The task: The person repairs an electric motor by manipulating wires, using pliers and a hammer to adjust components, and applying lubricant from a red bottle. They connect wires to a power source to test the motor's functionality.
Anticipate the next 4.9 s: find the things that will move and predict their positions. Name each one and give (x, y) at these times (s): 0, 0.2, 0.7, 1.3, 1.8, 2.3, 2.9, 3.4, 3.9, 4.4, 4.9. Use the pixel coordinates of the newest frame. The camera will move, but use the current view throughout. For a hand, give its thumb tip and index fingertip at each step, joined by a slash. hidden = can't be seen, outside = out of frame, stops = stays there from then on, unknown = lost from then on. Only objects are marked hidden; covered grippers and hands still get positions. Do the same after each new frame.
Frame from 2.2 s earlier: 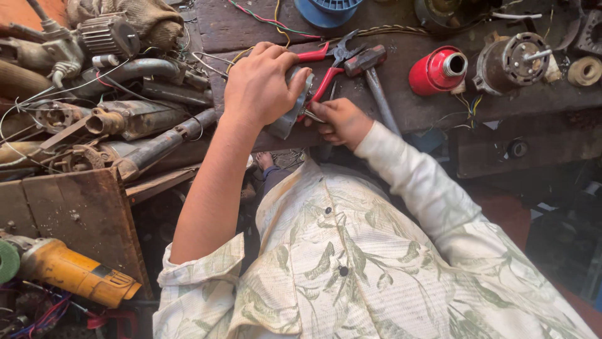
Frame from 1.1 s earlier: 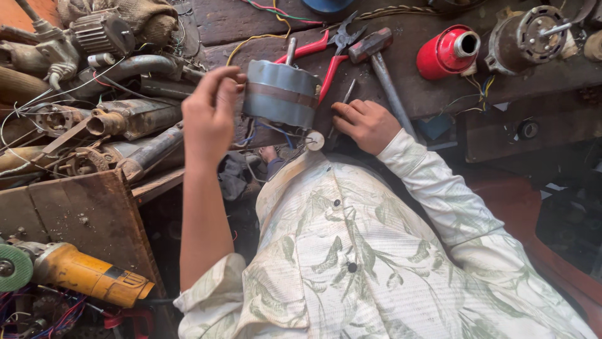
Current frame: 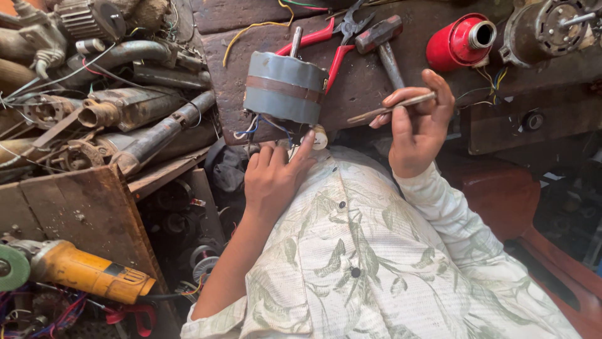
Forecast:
grey electric motor: (285, 89) (285, 89) (285, 89) (285, 89) (285, 89) (288, 76) (288, 79) (293, 69) (302, 67) (304, 72) (291, 67)
hammer with metal handle: (387, 53) (387, 53) (387, 53) (387, 53) (387, 53) (387, 53) (387, 53) (384, 40) (415, 121) (362, 129) (354, 131)
thin metal punch: (393, 106) (361, 124) (295, 131) (301, 121) (290, 110) (297, 114) (296, 116) (302, 111) (318, 106) (318, 110) (319, 111)
cream cylindrical capacitor: (318, 138) (318, 138) (291, 159) (230, 135) (237, 96) (243, 61) stops
left hand: (312, 161)/(311, 133) (309, 154)/(294, 130) (265, 140)/(248, 145) (243, 69)/(222, 40) (249, 47)/(265, 43) (269, 107)/(289, 91) (292, 116)/(306, 110) (304, 109)/(314, 102) (315, 103)/(322, 97) (310, 101)/(321, 96) (305, 102)/(317, 98)
right hand: (398, 108)/(425, 78) (367, 125)/(390, 96) (302, 136)/(302, 133) (309, 124)/(312, 114) (300, 120)/(297, 112) (307, 118)/(295, 110) (313, 129)/(309, 104) (379, 65)/(398, 39) (403, 133)/(402, 100) (362, 158)/(363, 138) (351, 160)/(364, 129)

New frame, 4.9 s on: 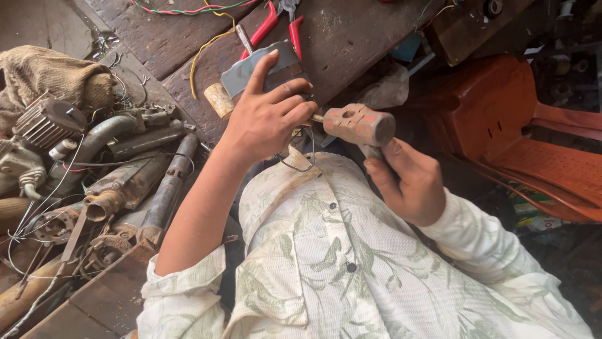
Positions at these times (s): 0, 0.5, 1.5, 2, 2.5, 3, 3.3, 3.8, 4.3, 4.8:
grey electric motor: (265, 80) (264, 81) (265, 73) (238, 87) (238, 87) (245, 85) (264, 92) (264, 92) (264, 92) (276, 73)
hammer with metal handle: (365, 136) (438, 160) (416, 131) (346, 43) (340, 31) stops
thin metal punch: (315, 118) (320, 118) (322, 106) (169, 192) (256, 182) (296, 190) (331, 184) (330, 178) (264, 184) (281, 166)
cream cylindrical capacitor: (219, 100) (219, 100) (219, 100) (219, 100) (219, 100) (228, 124) (308, 123) stops
left hand: (298, 116)/(308, 107) (305, 112)/(309, 108) (312, 111)/(311, 102) (183, 187)/(190, 183) (263, 181)/(265, 175) (278, 184)/(271, 173) (307, 179)/(301, 161) (312, 180)/(305, 179) (280, 160)/(265, 157) (297, 152)/(283, 144)
right hand: (374, 163)/(374, 126) (413, 180)/(416, 140) (406, 152)/(400, 116) (352, 68)/(352, 33) (273, 107)/(248, 59) (294, 96)/(283, 56) (330, 81)/(312, 51) (305, 140)/(301, 129) (315, 121)/(319, 83) (310, 98)/(313, 30)

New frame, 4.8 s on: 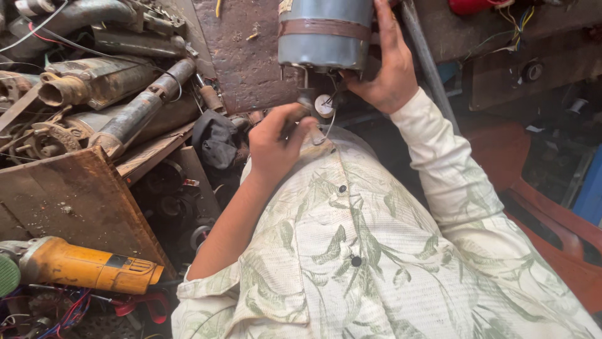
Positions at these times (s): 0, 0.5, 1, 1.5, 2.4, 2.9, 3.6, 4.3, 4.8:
grey electric motor: (325, 30) (313, 25) (320, 9) (324, 6) (327, 6) (326, 7) (326, 7) (314, 14) (306, 18)
hammer with metal handle: (411, 19) (411, 19) (406, 12) (407, 15) (406, 93) (450, 86) (473, 96) (431, 86) (412, 88)
thin metal punch: (290, 127) (301, 64) (357, 51) (349, 54) (346, 66) (358, 65) (363, 61) (355, 72) (347, 81)
left hand: (312, 120)/(300, 107) (321, 63)/(323, 63) (343, 57)/(361, 45) (348, 62)/(353, 48) (353, 66)/(357, 55) (356, 67)/(359, 54) (357, 67)/(361, 51) (346, 74)/(350, 62) (341, 77)/(342, 70)

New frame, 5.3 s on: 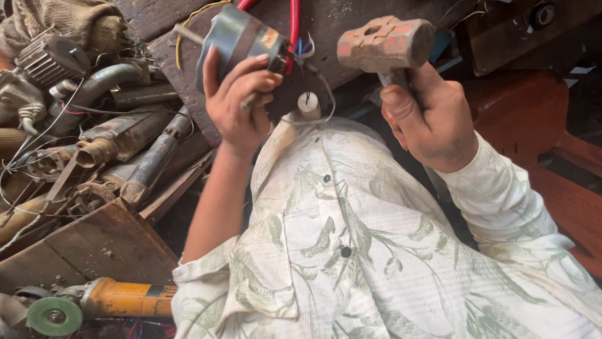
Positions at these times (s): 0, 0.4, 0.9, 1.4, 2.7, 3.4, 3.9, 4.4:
grey electric motor: (243, 47) (232, 46) (236, 41) (240, 45) (236, 46) (230, 43) (229, 38) (228, 37)
hammer with metal handle: (388, 58) (372, 64) (370, 73) (342, 72) (322, 73) (377, 54) (333, 79) (315, 73)
thin metal punch: (250, 100) (285, 68) (281, 56) (283, 62) (277, 79) (267, 55) (276, 69) (273, 71)
left hand: (266, 80)/(268, 82) (270, 70)/(275, 63) (270, 63)/(278, 59) (277, 70)/(281, 61) (269, 72)/(275, 68) (276, 68)/(269, 57) (276, 74)/(275, 58) (281, 74)/(274, 60)
right hand: (386, 95)/(380, 51) (376, 103)/(371, 56) (376, 108)/(372, 66) (349, 107)/(344, 62) (334, 108)/(328, 74) (378, 91)/(368, 52) (342, 111)/(338, 73) (337, 102)/(332, 68)

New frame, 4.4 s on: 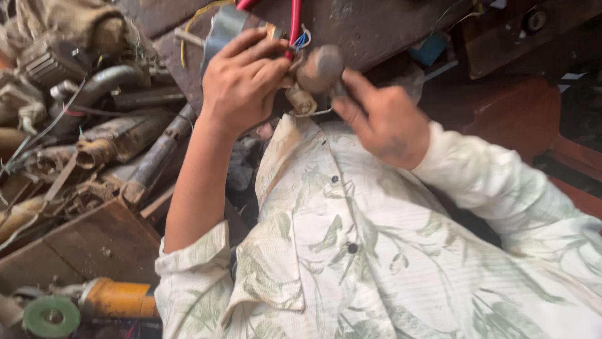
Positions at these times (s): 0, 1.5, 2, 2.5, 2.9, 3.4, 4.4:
grey electric motor: (241, 43) (229, 77) (232, 60) (243, 61) (225, 67) (180, 115) (151, 87)
hammer with metal handle: (325, 77) outside stops
thin metal punch: (287, 75) (313, 133) (313, 17) (301, 6) (249, 21) stops
cream cylindrical capacitor: (301, 100) (301, 100) (301, 100) (301, 100) (282, 97) (129, 43) hidden
left hand: (292, 79)/(286, 65) (262, 127)/(251, 121) (168, 34)/(175, 16) (168, 34)/(178, 32) (174, 49)/(174, 35) (213, 111)/(216, 100) (190, 154)/(159, 131)
right hand: (350, 105)/(344, 72) (347, 109)/(341, 109) (357, 41)/(361, 33) (346, 34)/(357, 22) (300, 86)/(295, 95) (201, 96)/(219, 125) (150, 62)/(160, 93)

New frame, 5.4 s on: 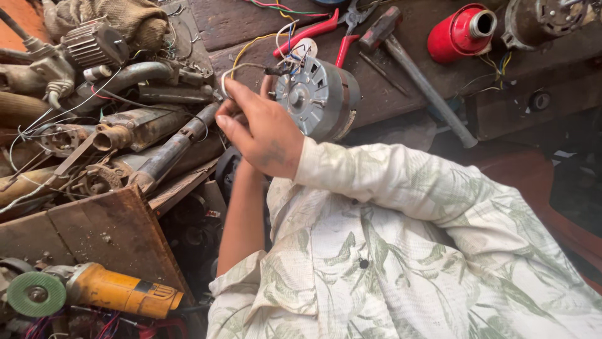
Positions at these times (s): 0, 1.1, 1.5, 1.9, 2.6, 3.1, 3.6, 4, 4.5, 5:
grey electric motor: (317, 99) (276, 103) (286, 101) (285, 99) (288, 92) (289, 100) (294, 104) (294, 107) (290, 104) (290, 100)
cream cylindrical capacitor: (304, 51) (276, 53) stops
left hand: (275, 108)/(264, 76) (252, 88)/(237, 67) (283, 78)/(279, 64) (284, 77)/(279, 64) (316, 93)/(281, 66) (312, 98)/(283, 77) (318, 98)/(289, 77) (315, 97)/(287, 76) (312, 92)/(285, 75) (308, 90)/(283, 74)
right hand: (226, 126)/(227, 84) (312, 124)/(312, 108) (311, 117)/(313, 116) (316, 105)/(321, 114) (319, 113)/(316, 118) (317, 120)/(314, 123) (322, 119)/(321, 114) (321, 130)/(322, 115) (323, 129)/(324, 113) (322, 107)/(321, 114)

